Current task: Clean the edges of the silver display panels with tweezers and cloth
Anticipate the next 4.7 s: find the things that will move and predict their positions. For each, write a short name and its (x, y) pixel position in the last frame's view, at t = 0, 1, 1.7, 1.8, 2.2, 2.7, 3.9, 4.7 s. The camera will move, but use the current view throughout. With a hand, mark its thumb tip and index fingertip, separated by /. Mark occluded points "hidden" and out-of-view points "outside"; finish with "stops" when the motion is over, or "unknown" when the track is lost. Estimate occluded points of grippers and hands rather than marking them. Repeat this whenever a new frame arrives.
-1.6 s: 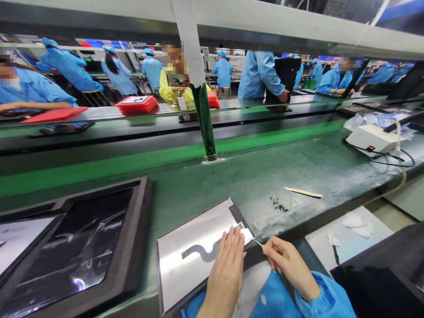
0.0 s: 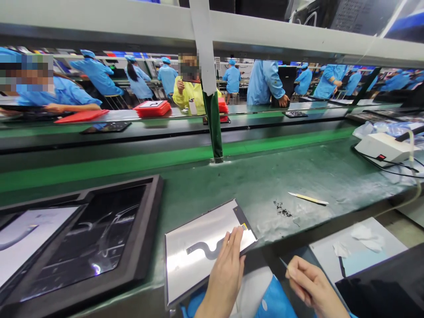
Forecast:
metal tweezers: (285, 264) (340, 250) (297, 216) (295, 216) (293, 216) (301, 231) (254, 257) (252, 256)
left hand: (238, 252)/(243, 230) (237, 253)/(243, 230) (257, 242)/(260, 226) (268, 226)/(271, 219) (274, 204)/(275, 209) (270, 204)/(273, 201) (232, 262)/(237, 242) (232, 261)/(238, 241)
right hand: (287, 262)/(293, 282) (342, 251)/(346, 276) (296, 216)/(297, 221) (294, 217)/(294, 220) (294, 218)/(293, 221) (303, 235)/(298, 235) (259, 260)/(254, 263) (250, 255)/(260, 271)

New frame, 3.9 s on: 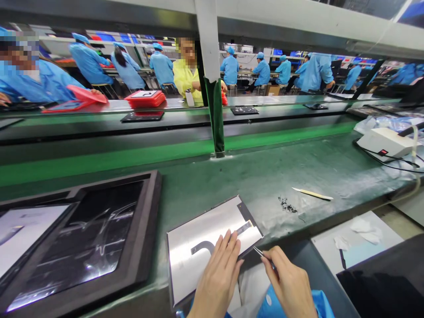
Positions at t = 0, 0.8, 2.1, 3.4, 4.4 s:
silver display panel: (210, 247) (211, 249) (227, 236) stops
metal tweezers: (261, 254) (258, 253) (298, 237) (344, 204) (305, 211)
left hand: (238, 259)/(243, 239) (238, 258)/(244, 238) (248, 248)/(250, 225) (249, 244)/(252, 222) (281, 199)/(281, 205)
right hand: (267, 257)/(261, 260) (257, 252)/(267, 267) (298, 235)/(300, 253) (345, 205)/(342, 216) (305, 211)/(301, 215)

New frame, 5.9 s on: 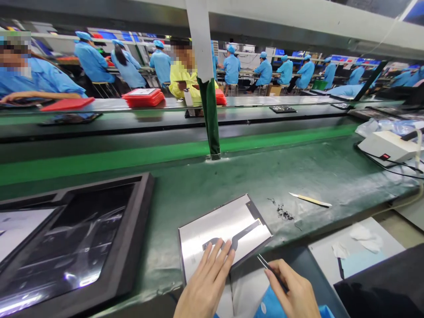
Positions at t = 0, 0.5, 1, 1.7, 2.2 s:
right hand: (267, 271)/(266, 274) (266, 266)/(263, 270) (265, 265)/(263, 269) (263, 262)/(265, 274) (270, 264)/(270, 273)

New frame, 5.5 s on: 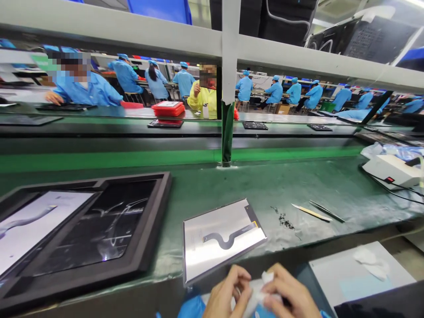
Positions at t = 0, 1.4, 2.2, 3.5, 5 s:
small white cloth: (257, 293) (254, 253) stops
left hand: (250, 287)/(249, 283) (239, 259)/(241, 239) stops

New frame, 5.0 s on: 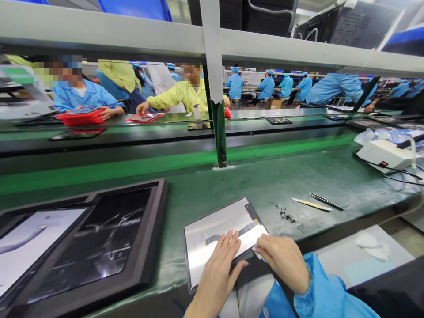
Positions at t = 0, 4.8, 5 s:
metal tweezers: (327, 201) hidden (269, 262)
small white cloth: (258, 252) (352, 258) (352, 258)

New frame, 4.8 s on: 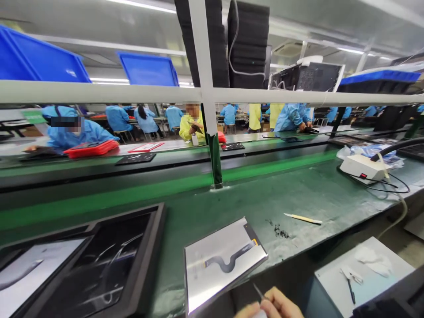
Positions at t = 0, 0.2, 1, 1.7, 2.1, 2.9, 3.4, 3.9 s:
metal tweezers: hidden (267, 284) (258, 286) (257, 284) (257, 284) (256, 284) (258, 283) (261, 280)

